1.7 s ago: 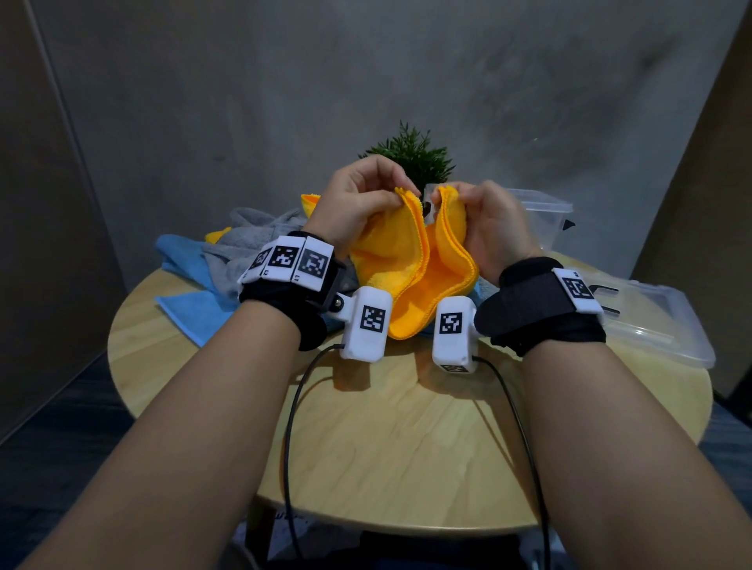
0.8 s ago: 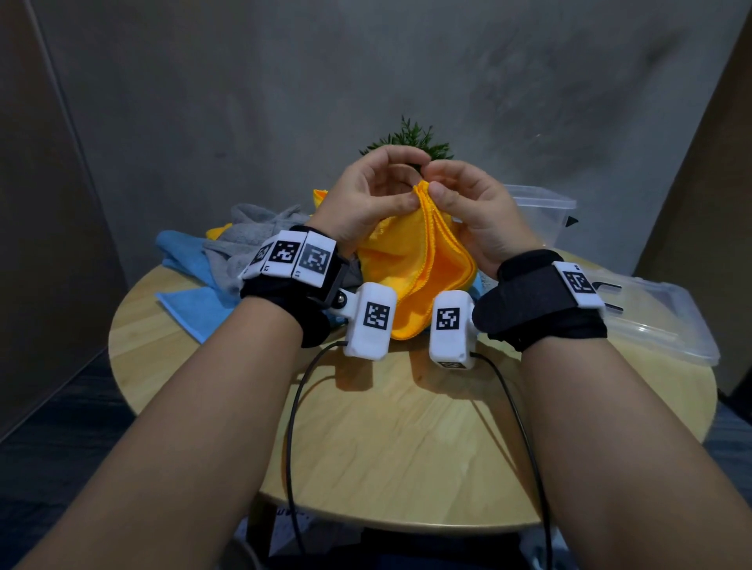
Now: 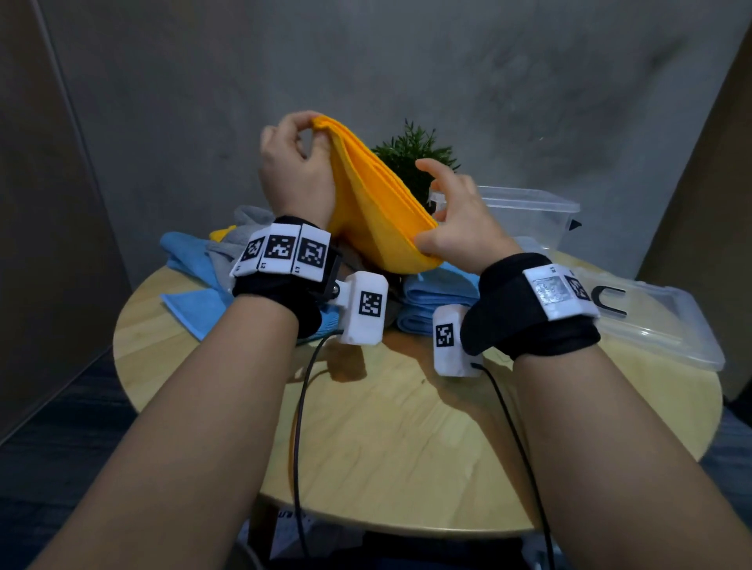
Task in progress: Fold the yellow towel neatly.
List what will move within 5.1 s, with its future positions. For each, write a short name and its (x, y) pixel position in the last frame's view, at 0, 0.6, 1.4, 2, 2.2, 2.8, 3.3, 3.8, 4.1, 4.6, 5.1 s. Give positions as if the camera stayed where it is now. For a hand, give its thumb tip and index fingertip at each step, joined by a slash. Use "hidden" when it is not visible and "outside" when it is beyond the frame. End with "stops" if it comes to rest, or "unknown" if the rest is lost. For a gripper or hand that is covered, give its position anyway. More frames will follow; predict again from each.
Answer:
yellow towel: (371, 202) (375, 176) (385, 160) (424, 210) (427, 209) (409, 206) (412, 221) (409, 242) (414, 246) (411, 262) (418, 249)
left hand: (319, 134)/(319, 116) (307, 128)/(310, 109) (310, 125)/(316, 111) (351, 156)/(374, 197) (369, 200)/(371, 204) (374, 185)/(343, 167) (354, 150)/(339, 140) (355, 184)/(362, 166) (366, 164)/(366, 177) (366, 186)/(358, 176) (358, 155)/(348, 173)
right hand: (415, 238)/(416, 160) (462, 168)/(437, 168) (439, 186)/(423, 194) (486, 184)/(515, 152) (479, 187)/(495, 150) (477, 214)/(478, 172) (478, 167)/(483, 155) (470, 211)/(469, 158) (493, 169)/(492, 163) (471, 185)/(482, 188) (490, 168)/(504, 171)

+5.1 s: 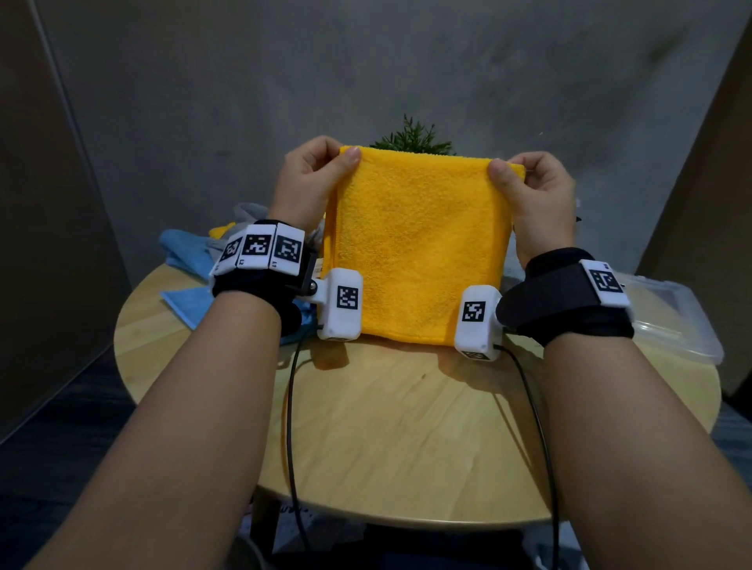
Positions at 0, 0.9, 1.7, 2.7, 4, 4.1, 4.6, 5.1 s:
yellow towel: (417, 244) (418, 254) (417, 268) (397, 197) (401, 205) (405, 209) (394, 172) (430, 222)
left hand: (357, 150)/(347, 168) (347, 162)/(352, 157) (360, 228)/(370, 181) (380, 177)/(386, 115) (382, 173)/(401, 159) (391, 173)/(404, 162) (356, 141)/(338, 117) (413, 232)/(400, 183)
right hand: (490, 162)/(504, 166) (471, 199)/(489, 177) (457, 236)/(473, 225) (397, 177)/(400, 121) (423, 171)/(440, 172) (429, 171)/(458, 187) (407, 211)/(429, 166) (440, 219)/(463, 196)

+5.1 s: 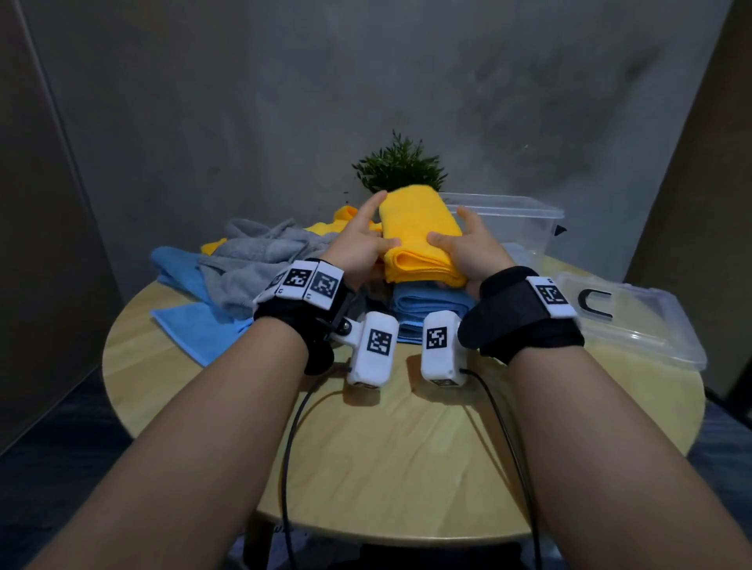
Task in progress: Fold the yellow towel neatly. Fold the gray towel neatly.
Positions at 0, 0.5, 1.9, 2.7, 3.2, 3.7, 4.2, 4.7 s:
yellow towel: (419, 235) (469, 226) (519, 282) (514, 285) (529, 302) (536, 300) (551, 302) (551, 302)
gray towel: (277, 240) (277, 240) (277, 240) (277, 240) (277, 240) (277, 240) (277, 240) (304, 255)
clear plastic lid: (630, 317) (630, 317) (630, 317) (630, 317) (614, 303) (604, 293) (615, 303) (624, 311)
left hand: (401, 247)/(387, 199) (442, 217)/(438, 221) (440, 304)/(461, 265) (464, 308)/(473, 285) unknown
right hand: (427, 233)/(450, 209) (476, 231)/(485, 206) (542, 297)/(545, 279) (522, 321)/(507, 293) unknown

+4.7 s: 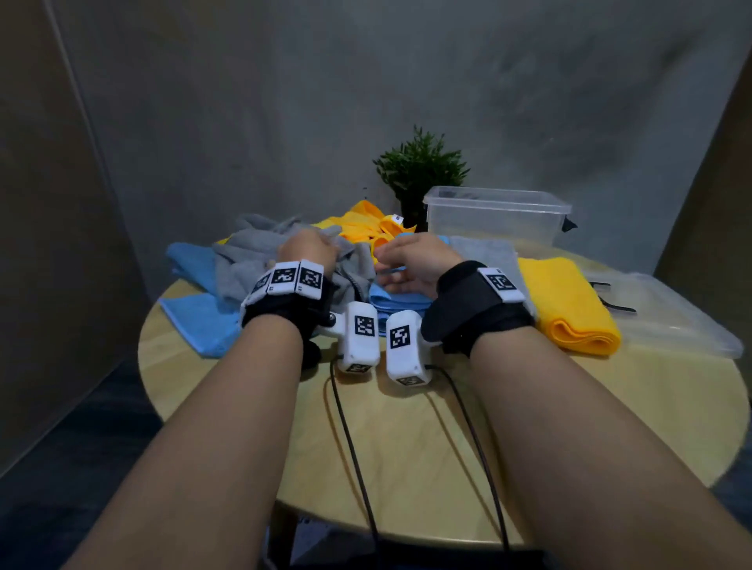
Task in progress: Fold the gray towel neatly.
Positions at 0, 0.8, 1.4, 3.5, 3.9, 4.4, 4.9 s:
gray towel: (329, 253) (433, 227) (436, 224) (436, 235) (365, 237) (381, 230) (420, 225)
left hand: (335, 245)/(333, 246) (404, 256)/(357, 215) (331, 189)/(323, 235) (331, 183)/(342, 214) (296, 175)/(323, 185) (369, 216)/(344, 175) (302, 200)/(281, 194)
right hand: (381, 257)/(380, 257) (489, 157)/(432, 196) (487, 175)/(459, 182) unknown

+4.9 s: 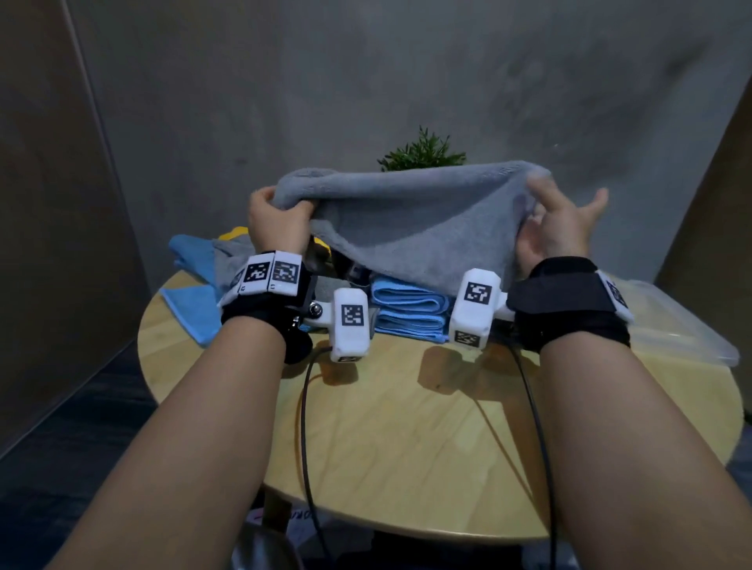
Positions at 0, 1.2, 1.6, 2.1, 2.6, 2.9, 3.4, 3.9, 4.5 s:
gray towel: (423, 221) (406, 248) (394, 252) (424, 233) (414, 238) (401, 266) (425, 245) (426, 245) (441, 236)
left hand: (307, 195)/(286, 188) (333, 212)/(308, 151) (320, 214)/(300, 166) (305, 203)/(300, 170) (286, 171)/(280, 171) (388, 197)/(373, 201) (380, 219)/(392, 210) (407, 242)/(407, 225) (383, 217)/(383, 193)
right hand: (516, 188)/(591, 200) (513, 230)/(511, 187) (483, 226)/(484, 202) (574, 204)/(597, 185) (579, 220)/(599, 204) (395, 220)/(401, 186) (469, 180)/(462, 166) (444, 186)/(441, 175) (510, 185)/(508, 174)

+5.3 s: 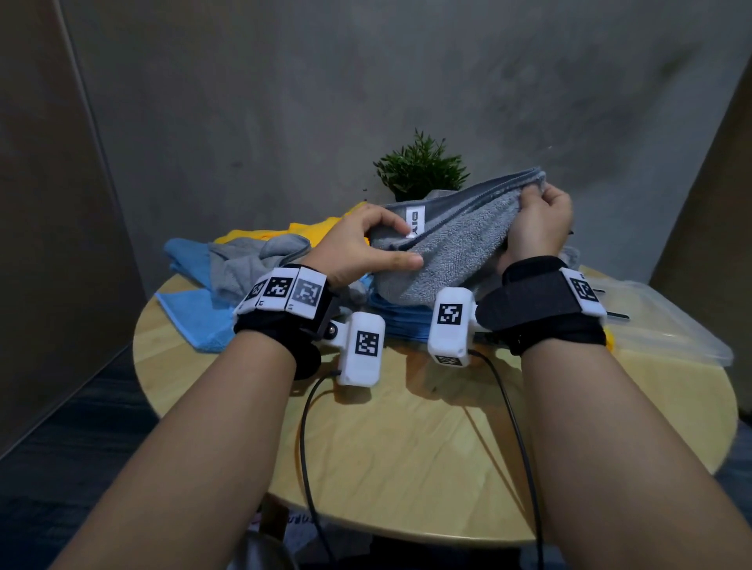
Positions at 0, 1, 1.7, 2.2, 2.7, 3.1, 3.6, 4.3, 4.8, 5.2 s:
gray towel: (458, 240) (421, 243) (414, 253) (384, 242) (378, 225) (384, 229) (388, 221) (395, 211) (383, 253) (396, 245)
left hand: (421, 262)/(407, 236) (335, 185)/(340, 180) (352, 181)/(331, 148) (323, 161)/(329, 158) (215, 162)/(213, 155) (214, 172)/(219, 160) (224, 158)/(212, 163) (257, 167)/(264, 170) (317, 180)/(308, 191) (250, 156)/(246, 157)
right hand: (524, 187)/(526, 183) (486, 203)/(516, 178) (457, 189)/(473, 160) (393, 215)/(404, 192) (524, 213)/(499, 179) (530, 209)/(532, 184) (552, 170)/(539, 185) (548, 183)/(522, 168) (465, 203)/(470, 200) (564, 176)/(555, 183)

